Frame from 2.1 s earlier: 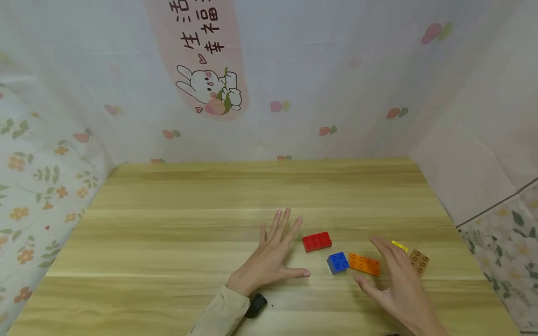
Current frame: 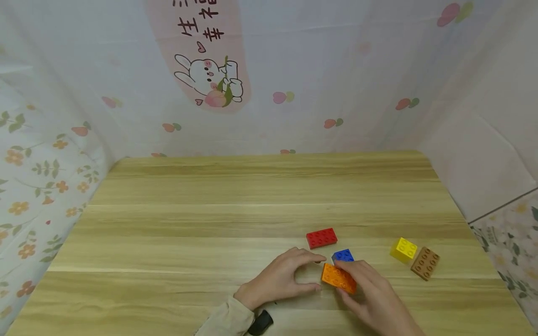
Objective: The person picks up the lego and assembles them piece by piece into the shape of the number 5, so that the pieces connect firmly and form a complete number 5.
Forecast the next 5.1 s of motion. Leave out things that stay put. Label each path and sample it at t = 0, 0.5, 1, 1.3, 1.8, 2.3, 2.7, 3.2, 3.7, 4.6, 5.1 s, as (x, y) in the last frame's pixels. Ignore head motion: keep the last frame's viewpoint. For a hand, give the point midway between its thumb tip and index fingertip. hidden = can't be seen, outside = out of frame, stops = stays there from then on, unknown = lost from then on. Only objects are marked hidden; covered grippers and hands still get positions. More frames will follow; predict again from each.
orange 2x4 lego brick: (339, 278) (329, 287) (323, 281) (322, 279) (321, 278) stops
left hand: (328, 275) (324, 287) (316, 284) (315, 283) (315, 282) (315, 281) stops
right hand: (339, 279) (326, 287) (341, 284) (350, 271) (351, 262) (349, 262) (347, 262) (346, 258) (353, 257) (350, 263) (345, 267)

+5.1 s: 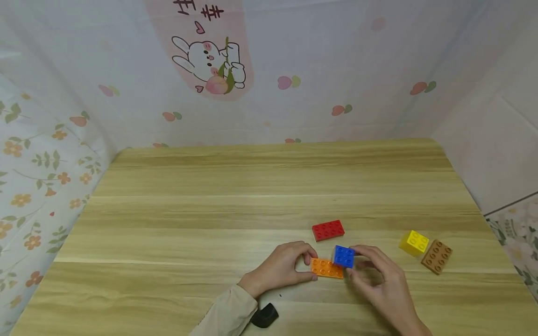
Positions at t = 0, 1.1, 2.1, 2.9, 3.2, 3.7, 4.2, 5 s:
blue 2x2 lego brick: (343, 257) (337, 265) stops
left hand: (320, 271) (320, 271) (326, 266) (337, 270) stops
right hand: (353, 262) (348, 268) stops

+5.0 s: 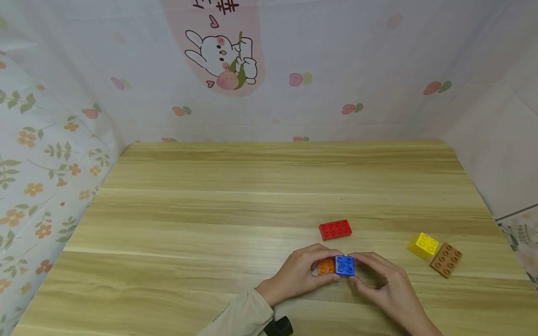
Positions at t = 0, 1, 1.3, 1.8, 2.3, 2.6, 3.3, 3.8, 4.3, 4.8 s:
left hand: (346, 269) (345, 269) (345, 269) (345, 268) (346, 268) (346, 269) (346, 269) (345, 269) (343, 266) (323, 241)
right hand: (353, 270) (354, 269) (355, 269) (354, 269) (354, 269) (354, 270) (362, 243) (352, 228) (351, 231) (360, 235)

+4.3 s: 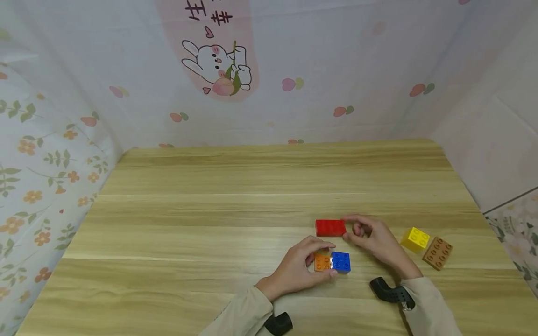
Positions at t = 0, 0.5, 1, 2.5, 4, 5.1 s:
red 2x4 lego brick: (330, 228) (338, 230) (334, 238) (332, 247) (336, 256) (334, 257)
left hand: (339, 262) (319, 238) (324, 239) (325, 249) (329, 258) (327, 260)
right hand: (346, 229) (355, 232) (353, 240) (352, 252) (355, 260) unknown

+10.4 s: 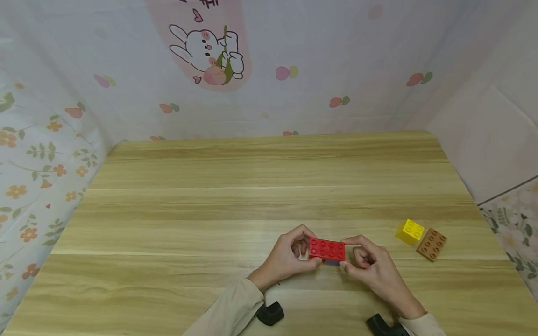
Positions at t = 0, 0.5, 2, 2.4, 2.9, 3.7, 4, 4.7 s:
right hand: (346, 257) (345, 254) (347, 249) (346, 249) (346, 249) (350, 243) (369, 240) (438, 228)

